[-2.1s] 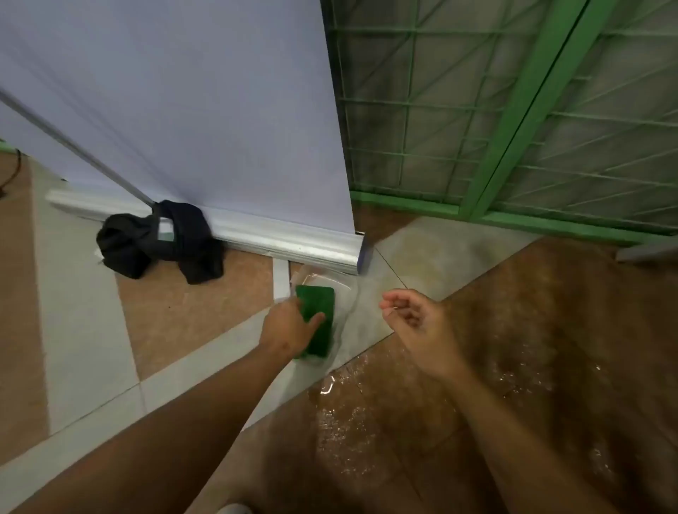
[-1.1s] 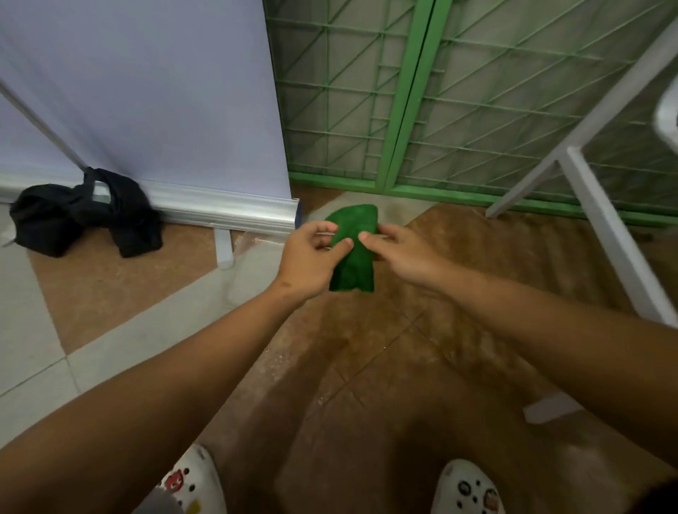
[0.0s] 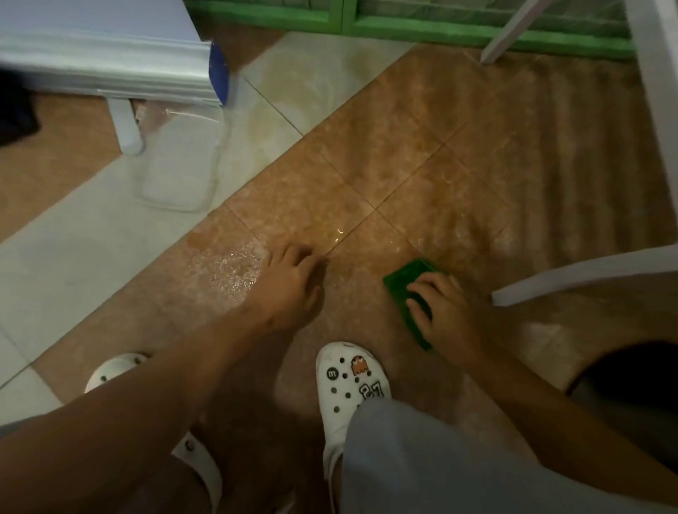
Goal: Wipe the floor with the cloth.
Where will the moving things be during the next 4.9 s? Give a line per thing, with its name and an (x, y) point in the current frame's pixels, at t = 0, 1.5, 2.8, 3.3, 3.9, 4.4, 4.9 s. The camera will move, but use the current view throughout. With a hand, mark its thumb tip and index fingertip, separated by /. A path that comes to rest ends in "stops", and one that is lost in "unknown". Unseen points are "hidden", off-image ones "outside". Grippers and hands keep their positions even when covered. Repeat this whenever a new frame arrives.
green scouring cloth: (416, 301) (393, 277) (375, 283) (385, 300) (354, 280) (340, 278) (374, 256)
left hand: (319, 286)/(321, 253) (328, 290)/(317, 250) (321, 279)/(318, 236) (306, 287)/(296, 245) (302, 279)/(297, 246) (299, 282)/(296, 247) (328, 268)/(332, 232)
right hand: (414, 303)/(415, 289) (381, 287)/(376, 260) (367, 300)/(354, 274) (377, 317)/(365, 292) (346, 297)/(332, 272) (333, 295)/(319, 269) (364, 267)/(356, 242)

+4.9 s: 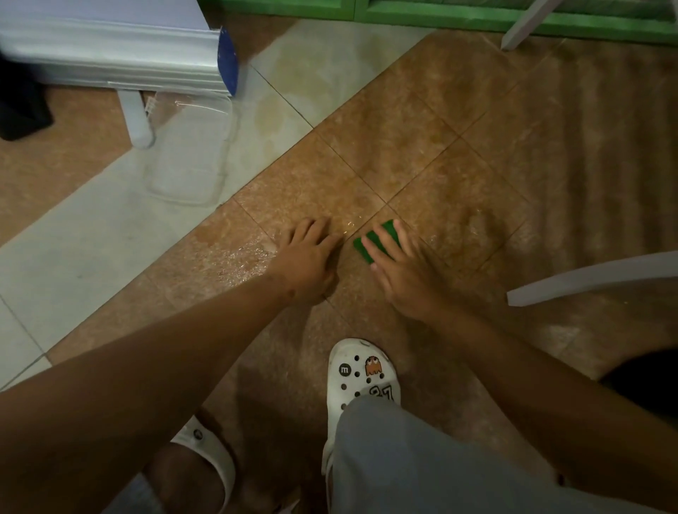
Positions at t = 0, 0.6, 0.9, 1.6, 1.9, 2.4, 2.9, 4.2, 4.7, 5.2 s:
green scouring cloth: (386, 252) (400, 279) (394, 240) (394, 234) (414, 293) (417, 250) (419, 274) (429, 302) (449, 262) (450, 266)
left hand: (337, 264)/(343, 227) (342, 277)/(340, 230) (342, 278)/(340, 231) (341, 279)/(339, 232) (347, 279)/(345, 229) (364, 262)/(360, 218) (365, 264)/(361, 218) (377, 266)/(379, 218) (379, 269)/(385, 223) (380, 270)/(385, 224)
right hand: (374, 264)/(367, 237) (386, 289)/(384, 261) (384, 249)/(384, 222) (384, 244)/(383, 219) (399, 302)/(401, 276) (404, 258)/(407, 231) (404, 282)/(406, 256) (411, 304)/(421, 276) (430, 264)/(444, 239) (435, 267)/(446, 240)

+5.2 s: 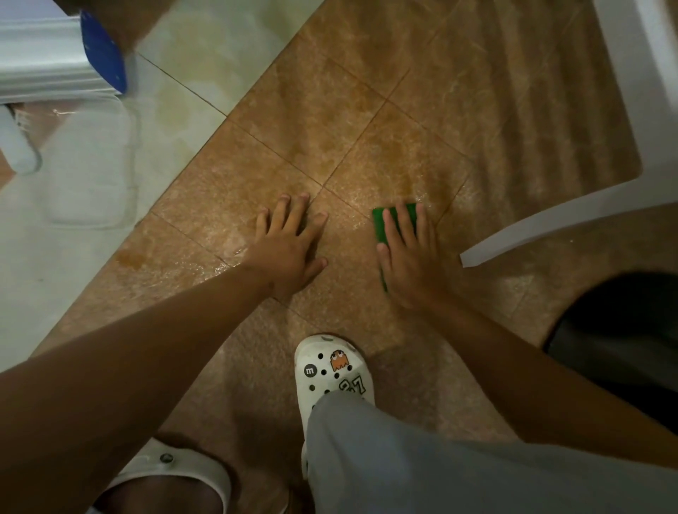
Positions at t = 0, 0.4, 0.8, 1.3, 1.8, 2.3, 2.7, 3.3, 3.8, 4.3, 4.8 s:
green scouring cloth: (398, 238) (393, 255) (403, 233) (397, 261) (404, 251) (438, 198) (402, 242) (384, 262) (379, 209) (328, 231) (336, 265)
left hand: (327, 257)/(323, 208) (325, 255)/(324, 207) (328, 249)/(326, 199) (327, 251)/(325, 200) (327, 249)/(326, 198) (326, 250)/(326, 200) (327, 251)/(325, 200) (326, 251)/(323, 200) (316, 248)/(310, 199) (265, 278)/(250, 233) (265, 279)/(250, 235)
right hand: (383, 243)/(390, 213) (373, 261)/(388, 232) (385, 234)/(401, 207) (380, 263)/(392, 235) (385, 251)/(405, 225) (423, 197)/(447, 176) (382, 242)/(399, 216) (366, 267)/(374, 242) (361, 213)/(369, 184) (314, 248)/(310, 220) (324, 282)/(320, 251)

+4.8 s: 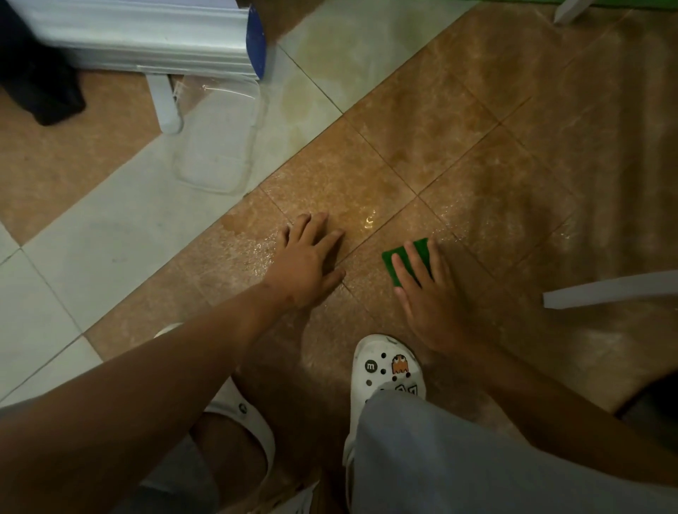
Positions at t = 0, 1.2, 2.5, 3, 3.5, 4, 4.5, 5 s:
green scouring cloth: (413, 273) (382, 235) (370, 231) (396, 268) (393, 275) (350, 252) (378, 276) (345, 261)
left hand: (344, 270)/(340, 227) (341, 269)/(326, 215) (327, 262)/(312, 217) (328, 262)/(311, 218) (327, 262)/(312, 218) (305, 261)/(298, 215) (307, 266)/(295, 223) (319, 257)/(321, 222)
right hand: (398, 287)/(400, 256) (372, 253)/(367, 223) (364, 247)/(352, 221) (389, 287)/(376, 260) (386, 291)/(372, 265) (340, 272)/(328, 245) (370, 294)/(357, 270) (363, 257)/(359, 234)

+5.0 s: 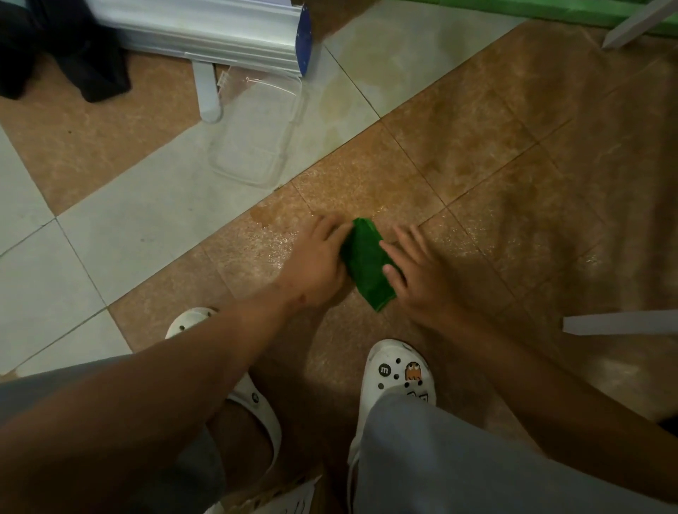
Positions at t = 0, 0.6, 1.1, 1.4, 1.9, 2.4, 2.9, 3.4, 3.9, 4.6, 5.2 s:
green scouring cloth: (369, 264) (329, 254) (313, 255) (288, 263) (283, 264) (278, 245) (288, 265) (270, 248) (260, 223) (289, 223) (303, 202)
left hand: (344, 257)/(349, 223) (339, 280)/(341, 234) (341, 260)/(330, 226) (319, 267)/(303, 234) (314, 267)/(299, 235) (308, 248)/(297, 215) (317, 268)/(309, 235) (300, 248)/(280, 216) (286, 218)/(264, 192) (315, 224)/(307, 191) (326, 208)/(326, 175)
right hand: (387, 262)/(384, 239) (406, 268)/(402, 246) (386, 273)/(388, 238) stops

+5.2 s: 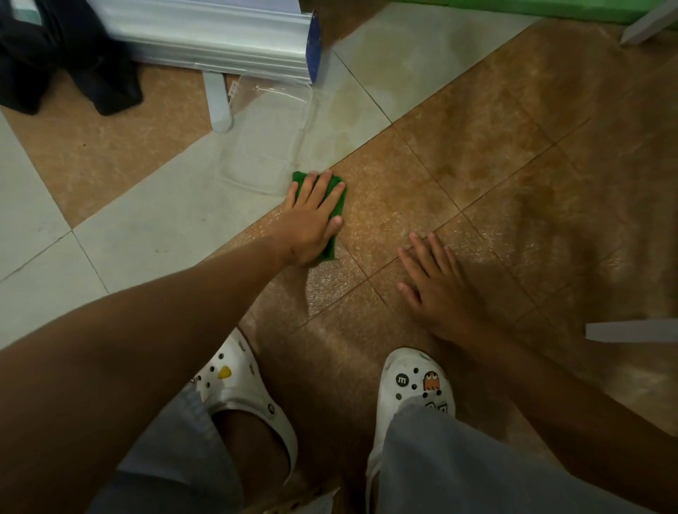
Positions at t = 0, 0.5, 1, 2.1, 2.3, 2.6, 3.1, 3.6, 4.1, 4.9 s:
green scouring cloth: (316, 210) (313, 242) (316, 246) (301, 260) (321, 229) (333, 238) (398, 245) (399, 246) (476, 300) (462, 299)
left hand: (339, 215)/(338, 182) (337, 247)/(335, 215) (343, 255)/(337, 218) (330, 270)/(324, 234) (350, 237)/(344, 201) (358, 249)/(356, 212) (437, 244)/(422, 213) (349, 241)/(342, 205) (361, 242)/(352, 204) (361, 242)/(353, 204)
right hand: (403, 281)/(404, 246) (402, 281)/(403, 246) (403, 282)/(404, 245) (403, 282)/(404, 245) (402, 281)/(404, 245) (402, 282)/(405, 246) (435, 278)/(443, 244) (368, 249)/(383, 209) (457, 315)/(457, 279) (439, 311)/(436, 283)

